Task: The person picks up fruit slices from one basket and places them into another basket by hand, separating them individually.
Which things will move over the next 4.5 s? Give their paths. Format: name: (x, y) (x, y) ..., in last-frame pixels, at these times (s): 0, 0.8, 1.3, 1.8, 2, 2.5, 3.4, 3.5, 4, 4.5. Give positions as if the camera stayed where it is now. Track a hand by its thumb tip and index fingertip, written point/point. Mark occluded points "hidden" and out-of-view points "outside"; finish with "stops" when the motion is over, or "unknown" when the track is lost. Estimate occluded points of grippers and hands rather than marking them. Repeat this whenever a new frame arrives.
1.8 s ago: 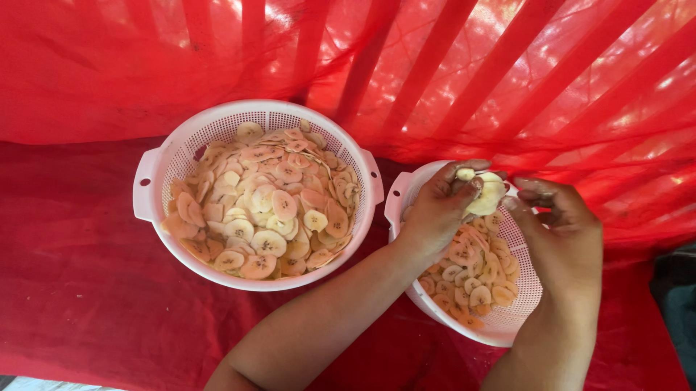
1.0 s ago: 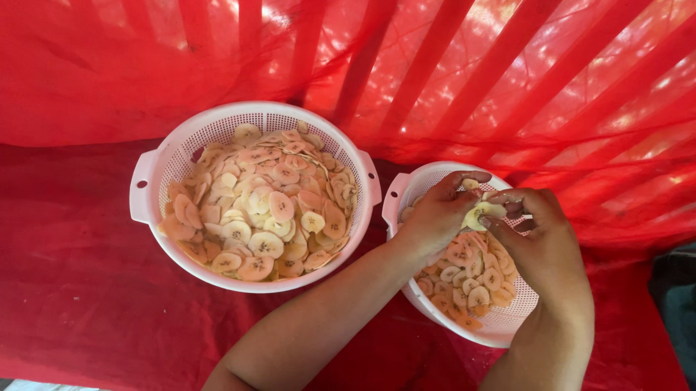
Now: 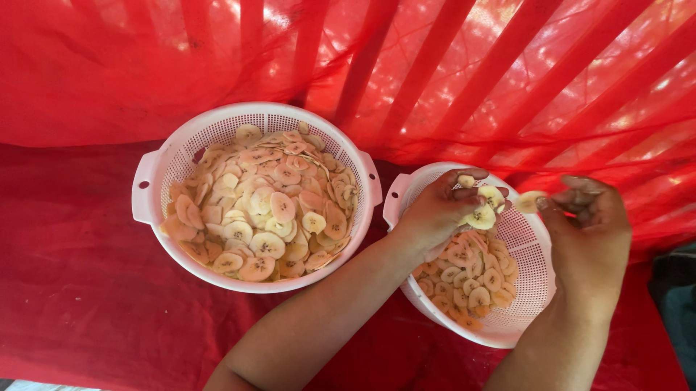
handful of banana slices: hidden hidden hidden hidden hidden hidden hidden hidden (333, 100) (472, 178)
banana slice: hidden hidden (515, 202) (535, 199) (544, 212) hidden hidden hidden hidden hidden
left hand: (482, 198)/(488, 176) (465, 178)/(475, 165) (461, 164)/(485, 159) (498, 218)/(502, 177) (480, 217)/(488, 178) (368, 155)/(393, 132) (305, 170)/(324, 156) (311, 167)/(328, 157) (340, 93)/(341, 85) (478, 183)/(476, 164)
right hand: (541, 200)/(566, 181) (548, 199)/(562, 190) (533, 198)/(541, 189) (556, 192)/(566, 190) (568, 189)/(571, 188) (570, 195)/(574, 194) (563, 194)/(570, 188) (562, 194)/(570, 188) (556, 193)/(559, 190) (498, 209)/(512, 182)

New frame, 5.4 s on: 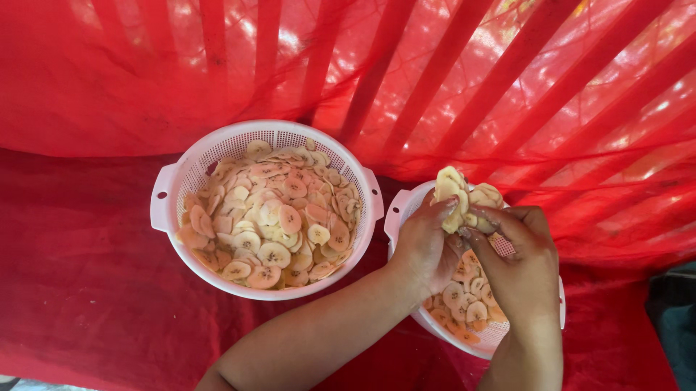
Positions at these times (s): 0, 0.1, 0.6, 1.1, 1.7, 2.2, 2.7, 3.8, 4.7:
handful of banana slices: (463, 201) (465, 201) (462, 194) (461, 196) (464, 197) (476, 213) (474, 207) (480, 198) (480, 200)
left hand: (452, 197)/(468, 187) (449, 195)/(468, 187) (438, 184)/(459, 177) (445, 186)/(462, 179) (439, 180)/(469, 180) (465, 201)/(497, 206) (449, 189)/(486, 193) (460, 192)/(486, 188) (454, 184)/(489, 179)
right hand: (469, 233)/(479, 208) (472, 234)/(481, 211) (533, 222)/(544, 208) (487, 228)/(493, 218) (524, 218)/(530, 210) (482, 227)/(488, 207) (570, 223)/(575, 211) (487, 227)/(492, 211) (542, 219)/(553, 212)

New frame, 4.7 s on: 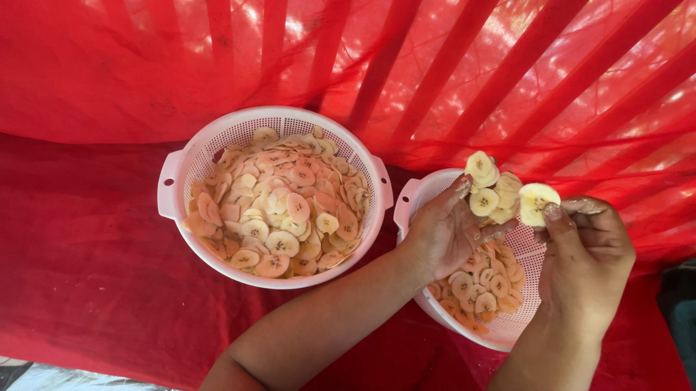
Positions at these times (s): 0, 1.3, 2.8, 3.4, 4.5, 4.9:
handful of banana slices: (490, 189) (478, 182) (500, 227) (491, 227) (496, 223) (497, 220)
left hand: (464, 172)/(500, 168) (495, 208)/(488, 169) (496, 211)/(511, 213) (490, 203)/(506, 212) (495, 211)/(507, 218) (495, 210)/(507, 218)
right hand: (556, 209)/(567, 201) (549, 208)/(568, 206) (546, 208)/(548, 191) (507, 218)/(505, 196) (525, 217)/(520, 207) (525, 221)/(525, 207)

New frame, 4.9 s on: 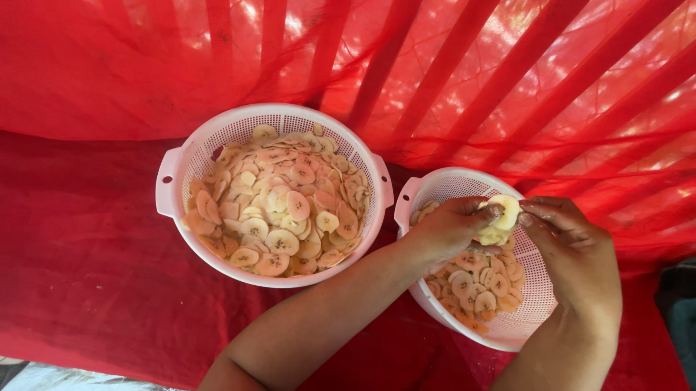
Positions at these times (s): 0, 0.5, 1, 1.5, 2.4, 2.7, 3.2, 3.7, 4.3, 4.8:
handful of banana slices: (497, 219) (498, 218) (496, 220) (489, 218) (495, 205) (503, 206) (500, 206) (493, 204) (493, 209) (498, 209)
left hand: (496, 209)/(507, 217) (497, 207)/(509, 215) (488, 193)/(510, 211) (466, 184)/(507, 196) (475, 181)/(489, 169) (490, 203)/(487, 172) (496, 208)/(500, 174) (486, 209)/(494, 180) (490, 202)/(493, 186) (495, 198)/(499, 195)
right hand: (526, 220)/(525, 206) (552, 210)/(556, 195) (542, 210)/(549, 189) (544, 209)/(553, 199) (490, 226)/(494, 197) (527, 208)/(529, 194) (522, 216)/(530, 187) (556, 208)/(555, 189) (566, 201)/(566, 190) (505, 224)/(513, 193)

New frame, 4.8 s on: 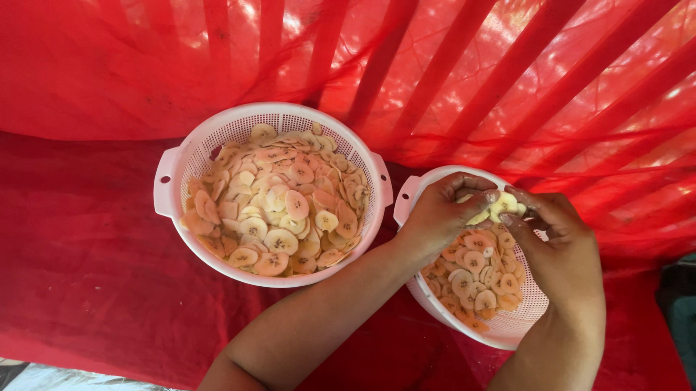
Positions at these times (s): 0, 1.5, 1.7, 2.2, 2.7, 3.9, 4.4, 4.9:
handful of banana slices: (496, 206) (482, 207) (483, 208) (475, 207) (492, 205) (493, 197) (497, 195) (496, 201)
left hand: (493, 195)/(496, 193) (483, 194)/(491, 187) (483, 192)/(491, 185) (474, 188)/(480, 173) (492, 223)/(493, 166) (486, 205)/(491, 163) (485, 195)/(492, 171) (486, 204)/(493, 178)
right hand: (503, 221)/(510, 190) (554, 198)/(557, 191) (503, 216)/(511, 194) (569, 205)/(571, 213) (499, 221)/(505, 194) (552, 199)/(557, 191) (501, 213)/(511, 191) (532, 203)/(536, 189)

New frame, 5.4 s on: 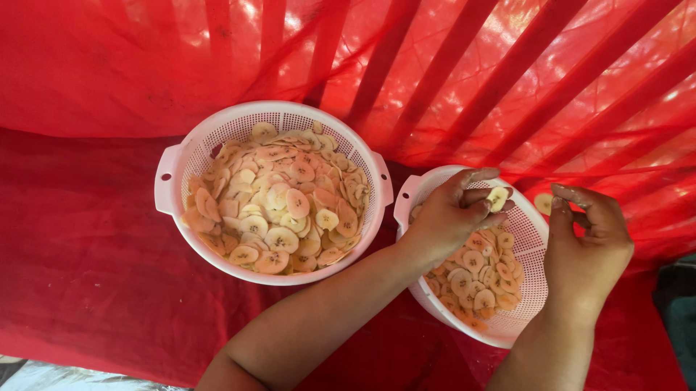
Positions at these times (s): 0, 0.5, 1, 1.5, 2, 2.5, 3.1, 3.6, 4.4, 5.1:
handful of banana slices: hidden hidden hidden hidden (410, 138) (488, 198) (487, 196) (480, 186) (483, 188) (491, 200)
left hand: (487, 204)/(494, 177) (490, 179)/(497, 151) (302, 149)/(305, 147) (302, 135)/(297, 138) (410, 133)/(416, 130) (494, 194)/(496, 184) (490, 193)/(494, 181) (482, 185)/(486, 172) (484, 186)/(495, 182) (481, 185)/(501, 191)
right hand: (559, 200)/(560, 190) (569, 199)/(565, 199) (564, 199)/(565, 195) (565, 197)/(567, 194) (528, 208)/(539, 190) (541, 202)/(540, 189) (519, 213)/(522, 193) (544, 208)/(546, 190) (530, 208)/(542, 194) (504, 210)/(518, 189)

